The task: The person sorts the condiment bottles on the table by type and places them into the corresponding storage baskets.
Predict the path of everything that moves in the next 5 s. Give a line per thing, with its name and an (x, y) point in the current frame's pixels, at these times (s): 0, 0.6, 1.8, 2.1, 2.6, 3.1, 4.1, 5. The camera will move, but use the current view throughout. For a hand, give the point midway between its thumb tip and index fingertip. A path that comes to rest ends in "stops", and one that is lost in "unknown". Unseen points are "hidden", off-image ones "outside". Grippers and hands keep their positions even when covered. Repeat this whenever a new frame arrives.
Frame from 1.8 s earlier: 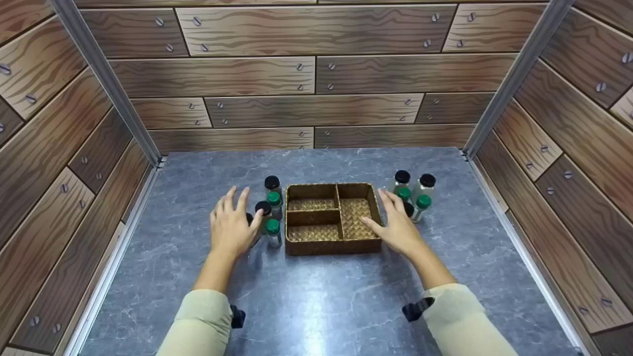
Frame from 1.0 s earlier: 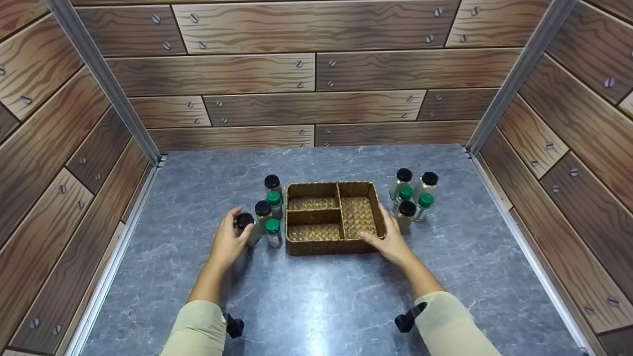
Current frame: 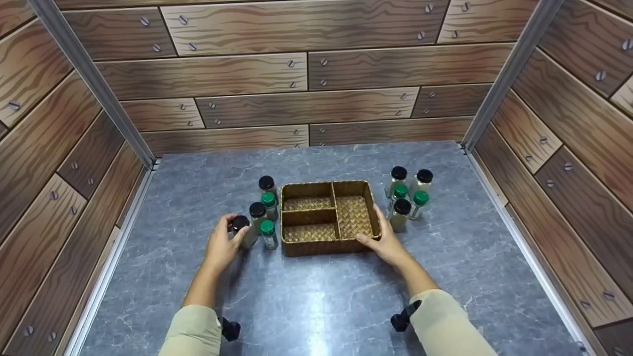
black-capped spice bottle: (244, 231) (245, 233) (243, 225) (244, 221) (254, 212) (277, 204) (307, 192) (322, 194)
left hand: (254, 225) (254, 227) (251, 216) (252, 212) (263, 203) (286, 196) (318, 185) (332, 190)

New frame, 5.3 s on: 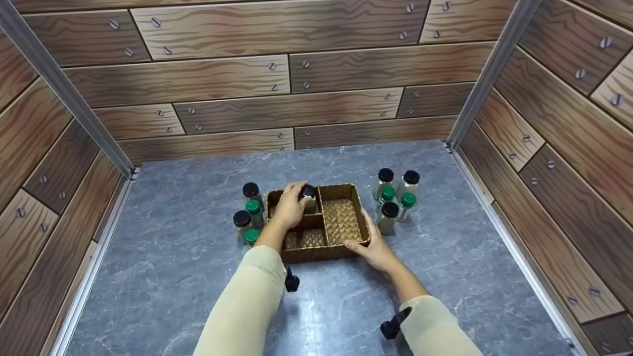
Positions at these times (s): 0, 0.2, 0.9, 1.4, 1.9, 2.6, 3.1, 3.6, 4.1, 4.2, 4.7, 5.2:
left hand: (320, 193) (320, 192) (319, 191) (319, 191) (320, 192) (314, 190) (301, 189) (277, 206) (265, 228) (265, 231) (268, 237) (269, 237)

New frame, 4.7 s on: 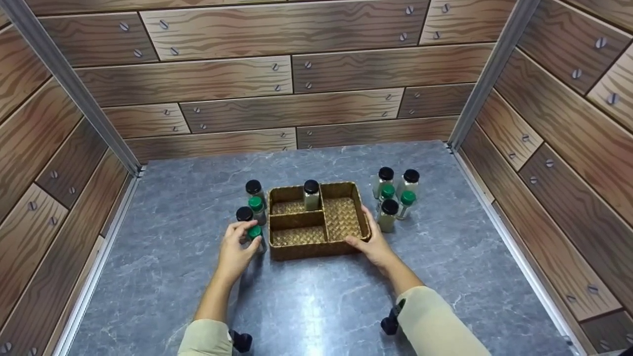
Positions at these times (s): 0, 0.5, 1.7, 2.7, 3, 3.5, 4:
green-capped spice bottle: (257, 238) (257, 238) (263, 221) (317, 202) (331, 201) (340, 201) (344, 197)
left hand: (269, 233) (270, 233) (277, 218) (329, 198) (343, 197) (352, 197) (355, 194)

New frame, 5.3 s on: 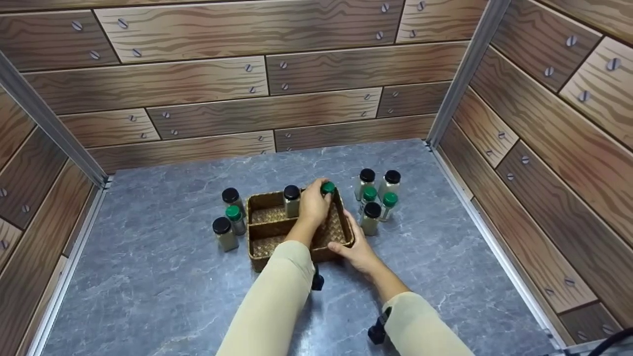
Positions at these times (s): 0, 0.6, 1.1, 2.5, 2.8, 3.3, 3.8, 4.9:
left hand: (338, 191) (339, 191) (341, 186) (267, 221) (247, 227) (229, 227) (235, 225) (237, 227)

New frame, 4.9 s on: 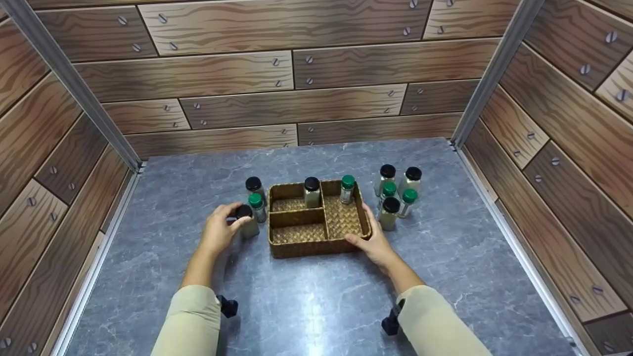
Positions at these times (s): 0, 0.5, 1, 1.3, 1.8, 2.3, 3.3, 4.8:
black-capped spice bottle: (247, 221) (245, 221) (247, 227) (248, 225) (253, 217) (262, 215) (280, 217) (308, 221)
left hand: (258, 215) (254, 214) (250, 214) (253, 211) (260, 204) (270, 201) (290, 204) (320, 216)

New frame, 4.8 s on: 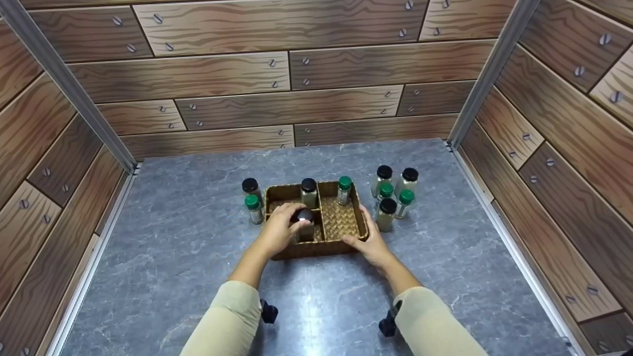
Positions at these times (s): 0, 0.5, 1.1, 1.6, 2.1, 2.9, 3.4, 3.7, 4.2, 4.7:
left hand: (317, 217) (321, 216) (324, 215) (325, 216) (324, 217) (324, 214) (321, 216) (316, 213) (287, 208) (267, 202)

